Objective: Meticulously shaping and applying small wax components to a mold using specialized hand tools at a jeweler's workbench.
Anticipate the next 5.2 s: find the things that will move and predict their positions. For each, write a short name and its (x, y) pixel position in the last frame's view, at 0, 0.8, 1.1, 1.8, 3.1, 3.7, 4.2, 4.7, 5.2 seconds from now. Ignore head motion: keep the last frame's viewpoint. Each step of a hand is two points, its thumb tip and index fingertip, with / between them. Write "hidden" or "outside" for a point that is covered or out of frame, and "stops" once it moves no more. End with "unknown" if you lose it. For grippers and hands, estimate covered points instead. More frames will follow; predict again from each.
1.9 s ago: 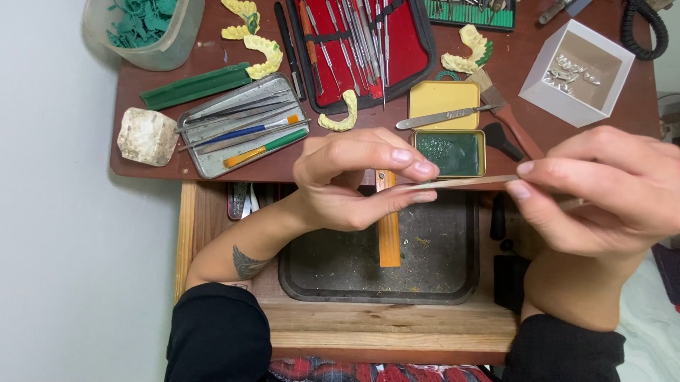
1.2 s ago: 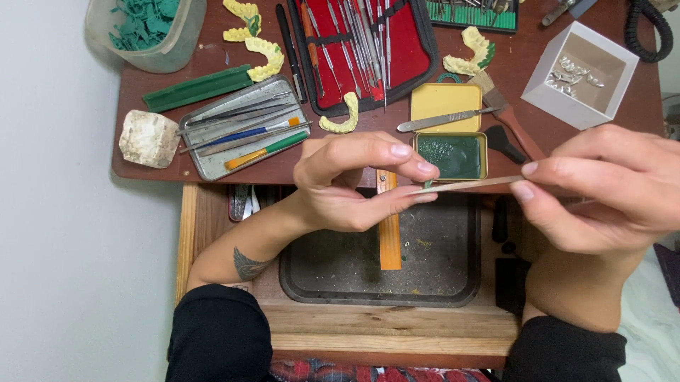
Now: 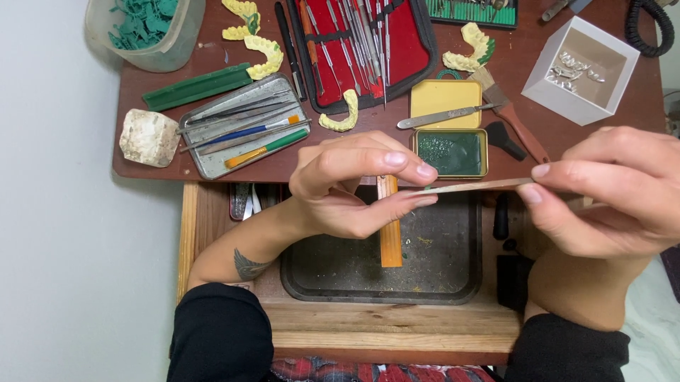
thin metal needle file: (487, 185) (458, 193) (499, 182) (496, 184) (470, 185) (457, 189) (488, 187) (479, 191) (515, 185)
left hand: (431, 201)/(398, 162) (426, 199)/(377, 145) (429, 199)/(369, 143) (422, 196)/(369, 142) (427, 207)/(399, 192) (426, 201)/(396, 190) (425, 200)/(399, 191) (438, 213)/(415, 193) (436, 212)/(410, 182)
right hand: (522, 181)/(543, 167) (495, 182)/(516, 177) (535, 175)/(556, 162) (530, 176)/(552, 160) (505, 183)/(524, 169) (496, 180)/(516, 176) (526, 184)/(545, 167) (516, 188)/(535, 171) (552, 185)/(575, 164)

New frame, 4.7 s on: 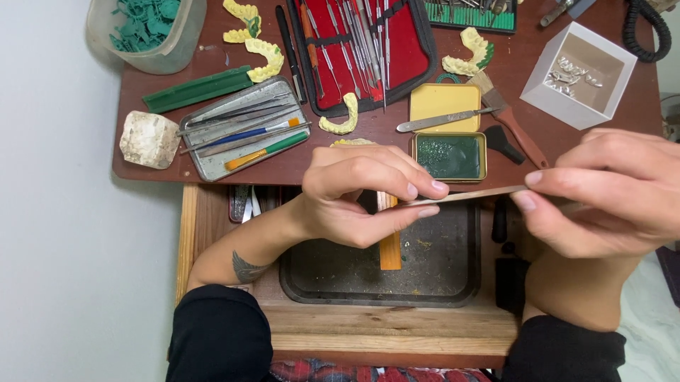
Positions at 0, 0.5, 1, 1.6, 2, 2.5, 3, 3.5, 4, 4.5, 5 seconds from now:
thin metal needle file: (478, 194) (513, 188) (485, 192) (464, 196) (460, 195) (464, 196) (469, 194) (503, 184) (458, 199) (521, 164) (512, 167)
small green wax tooth cap: (423, 198) (428, 200) (427, 194) (424, 197) (425, 200) (426, 202) (425, 204) (425, 205) (425, 204) (409, 187) (411, 195)
left hand: (438, 216)/(415, 196) (435, 214)/(410, 185) (437, 209)/(406, 188) (439, 216)/(407, 189) (439, 219)/(404, 192) (437, 220)/(403, 191) (440, 221)/(406, 192) (435, 216)/(402, 193) (435, 223)/(402, 194) (419, 220)/(398, 186) (422, 218)/(401, 200)
right hand: (514, 191)/(534, 174) (550, 188)/(573, 167) (524, 189)/(543, 174) (499, 188)/(519, 178) (498, 191)/(515, 180) (499, 189)/(518, 177) (501, 186)/(518, 175) (539, 175)/(558, 158) (493, 189)/(509, 178) (560, 160)/(577, 144) (552, 158)/(571, 149)

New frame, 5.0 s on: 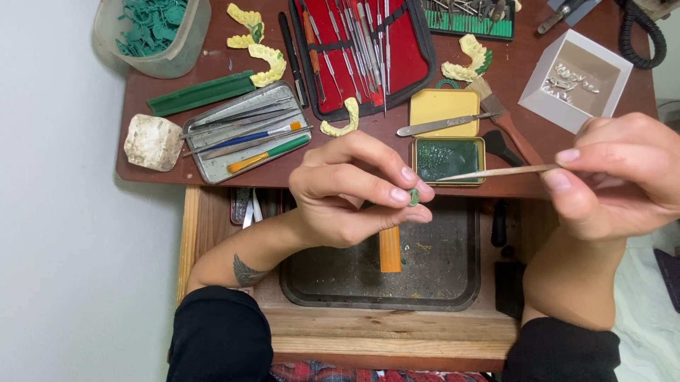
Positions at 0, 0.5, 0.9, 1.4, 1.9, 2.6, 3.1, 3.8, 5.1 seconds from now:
thin metal needle file: (512, 171) (506, 174) (504, 176) (506, 177) (508, 186) hidden hidden hidden (283, 175)
small green wax tooth cap: (413, 197) (414, 201) (414, 202) (417, 202) (416, 202) (380, 181) (365, 158) (391, 158) (429, 214)
pale yellow plaster dental mold: hidden hidden hidden hidden hidden hidden hidden (353, 161) (467, 221)
left hand: (424, 220)/(404, 202) (422, 216)/(400, 197) (421, 218)/(401, 202) (422, 216)/(401, 204) (424, 225)/(401, 207) (379, 193)/(366, 183) (374, 170)/(345, 158) (396, 168)/(384, 152) (432, 219)/(425, 202)
right hand: (551, 163)/(570, 154) (548, 167)/(568, 155) (546, 169)/(563, 155) (546, 170)/(565, 156) (548, 182)/(567, 163) (388, 170)/(400, 167) (338, 171)/(329, 153) (387, 153)/(386, 129) (467, 217)/(505, 196)

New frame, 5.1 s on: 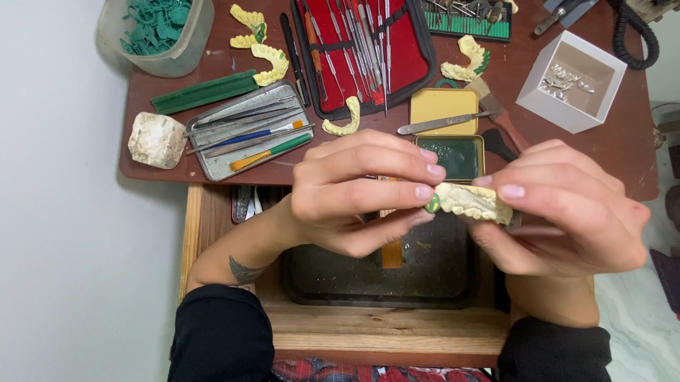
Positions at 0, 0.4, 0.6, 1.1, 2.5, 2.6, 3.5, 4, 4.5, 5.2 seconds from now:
small green wax tooth cap: (432, 204) (433, 214) (435, 215) (439, 217) (435, 234) (436, 233) (437, 234) (432, 181) (436, 182) (455, 219)
pale yellow plaster dental mold: (472, 203) (474, 211) (476, 213) (477, 214) (468, 210) (468, 209) (463, 234) (438, 180) (431, 182) (451, 217)
left hand: (435, 209)/(429, 191) (425, 217)/(427, 207) (427, 222)/(432, 208) (438, 243)/(434, 211) (431, 237)/(429, 220) (430, 237)/(431, 220) (429, 241)/(431, 222) (418, 192)/(403, 176) (437, 208)/(424, 174) (446, 228)/(446, 211)
right hand: (469, 208)/(505, 187) (466, 211)/(506, 196) (470, 224)/(508, 194) (468, 223)/(506, 188) (475, 202)/(510, 208) (473, 206)/(511, 209) (450, 253)/(498, 224) (415, 224)/(484, 206) (430, 209)/(438, 202) (592, 233)/(591, 222)

